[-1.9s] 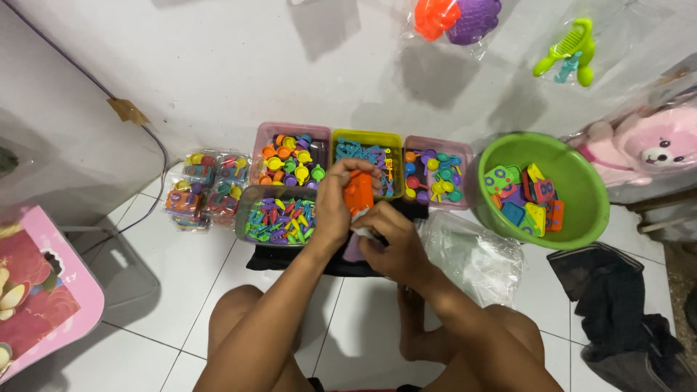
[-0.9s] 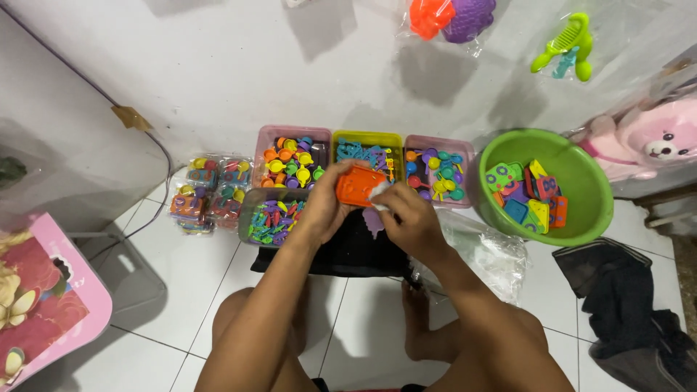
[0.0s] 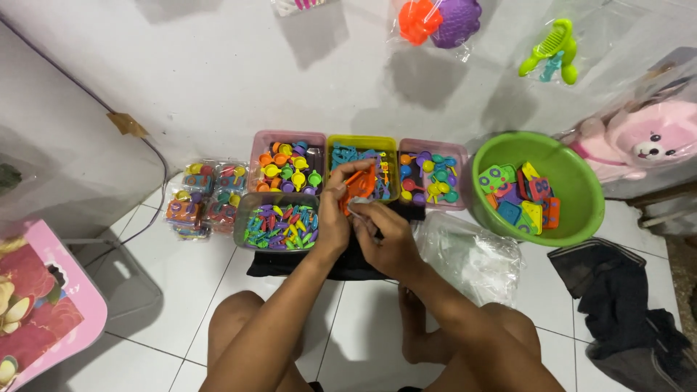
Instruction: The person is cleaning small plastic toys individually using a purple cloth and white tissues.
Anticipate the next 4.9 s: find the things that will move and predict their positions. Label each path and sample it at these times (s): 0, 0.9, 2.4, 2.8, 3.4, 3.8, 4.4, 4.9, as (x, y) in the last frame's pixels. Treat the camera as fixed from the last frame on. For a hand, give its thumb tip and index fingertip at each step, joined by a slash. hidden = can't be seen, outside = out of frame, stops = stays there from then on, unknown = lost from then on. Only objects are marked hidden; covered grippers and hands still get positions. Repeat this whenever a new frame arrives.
orange toy stove: (359, 187) (354, 185) hidden (366, 242) stops
purple and white cloth: (364, 218) (361, 218) (388, 204) (325, 181) (329, 166) (332, 170) (373, 191) (369, 188)
yellow toy frying pan: hidden hidden hidden hidden hidden (404, 140) (387, 184) (385, 186)
left hand: (341, 187)/(363, 165) (332, 182)/(356, 159) (388, 233)/(384, 216) (375, 224)/(371, 206) (337, 211)/(334, 194) (361, 189)/(357, 168) (365, 182)/(372, 169) (350, 186)/(366, 171)
right hand: (356, 217)/(347, 210) (362, 212)/(351, 200) (434, 170)/(434, 163) (438, 179)/(437, 180) (440, 180)/(443, 178) (420, 159)/(419, 150) (395, 184)/(385, 179) (382, 196)/(381, 184)

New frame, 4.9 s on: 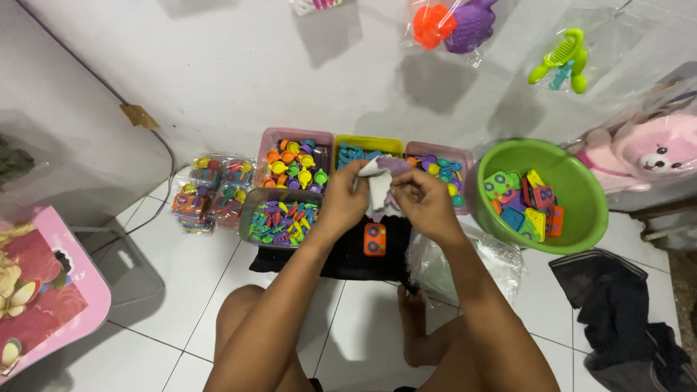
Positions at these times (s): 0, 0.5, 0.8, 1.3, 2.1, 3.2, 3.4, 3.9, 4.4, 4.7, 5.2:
purple and white cloth: (381, 183) (382, 192) (387, 195) (384, 195) (385, 198) (386, 197) (382, 210) (359, 174) (377, 173) (372, 175) (374, 177)
yellow toy frying pan: (397, 182) (394, 184) hidden hidden hidden hidden hidden (378, 172) (386, 166) (381, 169) (392, 169)
left hand: (362, 181)/(378, 167) (370, 186)/(381, 177) (378, 190)/(389, 175) (372, 195)/(391, 177) (369, 191)/(386, 177) (374, 195)/(386, 181) (368, 204)/(383, 191) (345, 161)/(362, 165) (382, 172)/(383, 170) (377, 166)/(377, 175) (378, 187)/(380, 162)
right hand: (393, 192)/(392, 180) (400, 186)/(394, 181) (402, 189)/(395, 182) (401, 193)/(395, 186) (404, 185)/(399, 179) (405, 189)/(401, 185) (396, 197)/(391, 195) (392, 186)/(392, 181) (399, 181)/(400, 174) (382, 199)/(383, 193) (395, 193)/(397, 183)

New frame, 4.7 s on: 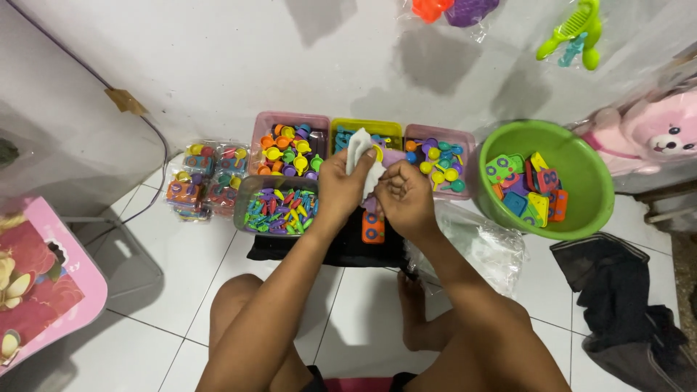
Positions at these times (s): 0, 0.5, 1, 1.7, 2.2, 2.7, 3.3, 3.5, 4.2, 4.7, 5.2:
purple and white cloth: (368, 160) (370, 162) (374, 184) (373, 168) (376, 162) (374, 162) (354, 150) (379, 168) (377, 181) (314, 136) (296, 124)
yellow toy frying pan: (378, 154) (389, 153) hidden hidden hidden hidden (381, 158) (386, 157) (405, 153) (391, 176) (350, 226)
left hand: (373, 150)/(373, 159) (375, 172)/(377, 145) (372, 177)/(380, 169) (364, 168)/(377, 150) (369, 156)/(382, 160) (367, 153)/(379, 164) (337, 136)/(353, 143) (383, 164)/(384, 169) (384, 177)/(383, 181) (273, 114)/(304, 111) (244, 121)/(273, 99)
right hand: (380, 184)/(381, 178) (393, 178)/(395, 168) (396, 191)/(392, 183) (387, 183)/(384, 178) (397, 183)/(391, 176) (397, 177)/(393, 172) (394, 176)/(391, 172) (382, 180)/(387, 169) (404, 164)/(405, 160) (400, 174)/(403, 167) (365, 172)/(359, 173)

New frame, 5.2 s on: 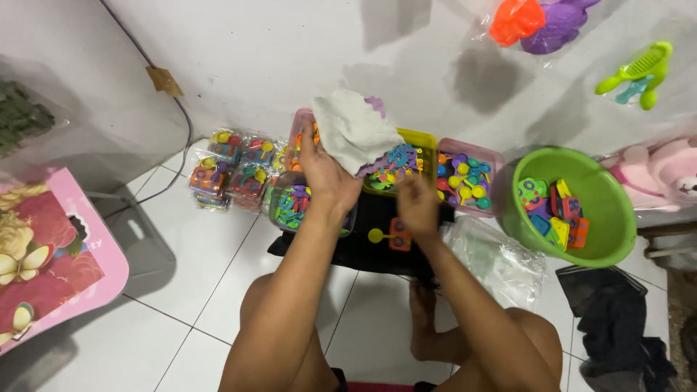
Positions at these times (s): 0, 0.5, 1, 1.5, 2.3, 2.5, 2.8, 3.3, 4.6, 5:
purple and white cloth: (354, 131) (391, 136) (347, 152) (354, 154) (338, 149) (339, 147) (331, 145) (388, 162) (406, 182) (404, 177)
blue toy cutlery set: hidden hidden hidden hidden hidden hidden (411, 128) (403, 145) (421, 163) (429, 168)
left hand: (304, 121)/(334, 103) (363, 121)/(365, 120) (357, 133)/(367, 145) (280, 146)/(289, 155) (261, 200)/(271, 204) (260, 204)/(270, 207) (351, 153)/(358, 158) (395, 151)/(400, 153) (418, 170)/(415, 166) (405, 147)/(409, 161)
right hand: (403, 186)/(396, 186) (422, 136)/(431, 138) (419, 137)/(416, 137) (376, 179)/(389, 156) (384, 170)/(390, 150) (395, 152)/(394, 149) (419, 129)/(420, 125) (410, 165)/(405, 162) (426, 178)/(432, 163) (440, 173)/(439, 171)

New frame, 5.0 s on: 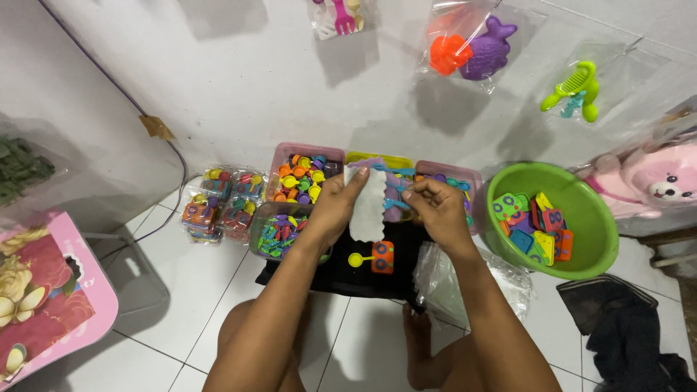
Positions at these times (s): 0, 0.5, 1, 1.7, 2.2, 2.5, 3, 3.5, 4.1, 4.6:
purple and white cloth: (369, 200) (379, 204) (374, 199) (379, 210) (375, 209) (376, 212) (377, 206) (386, 212) (385, 208) (378, 202)
blue toy cutlery set: (396, 191) (404, 195) (401, 196) (403, 197) (402, 212) (404, 210) (403, 202) (402, 214) (382, 208) (381, 206)
left hand: (366, 172)/(373, 185) (390, 193)/(384, 189) (390, 190)/(379, 178) (389, 197)/(384, 195) (394, 199)/(387, 200) (387, 198)/(386, 200) (374, 174)/(382, 195) (389, 181)/(363, 182) (376, 187)/(392, 193) (373, 179)/(381, 193)
right hand: (407, 194)/(406, 193) (401, 200)/(404, 204) (402, 201)/(403, 202) (406, 192)/(406, 186) (403, 196)/(401, 197) (410, 188)/(406, 189) (404, 193)/(403, 190) (401, 192)/(400, 194) (385, 202)/(384, 193) (384, 206)/(389, 191)

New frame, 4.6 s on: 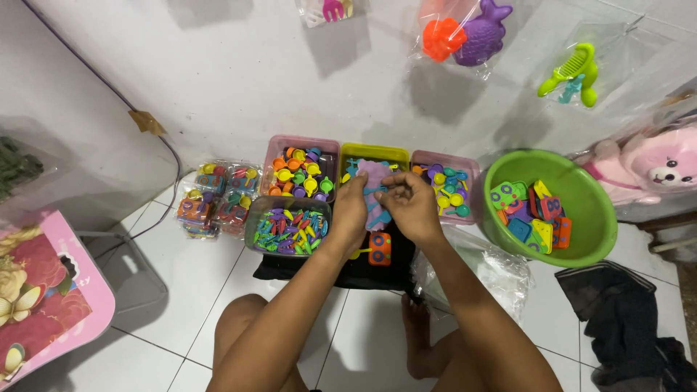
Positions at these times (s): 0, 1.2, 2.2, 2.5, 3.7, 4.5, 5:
blue toy cutlery set: (377, 197) (400, 196) (399, 177) (398, 176) (404, 186) stops
left hand: (367, 169)/(376, 183) (374, 188)/(379, 172) (376, 173)/(378, 178) (375, 168)/(377, 172) (387, 186)/(378, 175) (376, 174)/(379, 177) (394, 194)/(383, 180)
right hand: (380, 196)/(385, 182) (410, 178)/(415, 171) (397, 187)/(405, 166) (394, 189)/(404, 166) (410, 177)/(417, 159) (404, 187)/(413, 161) (409, 181)/(414, 158)

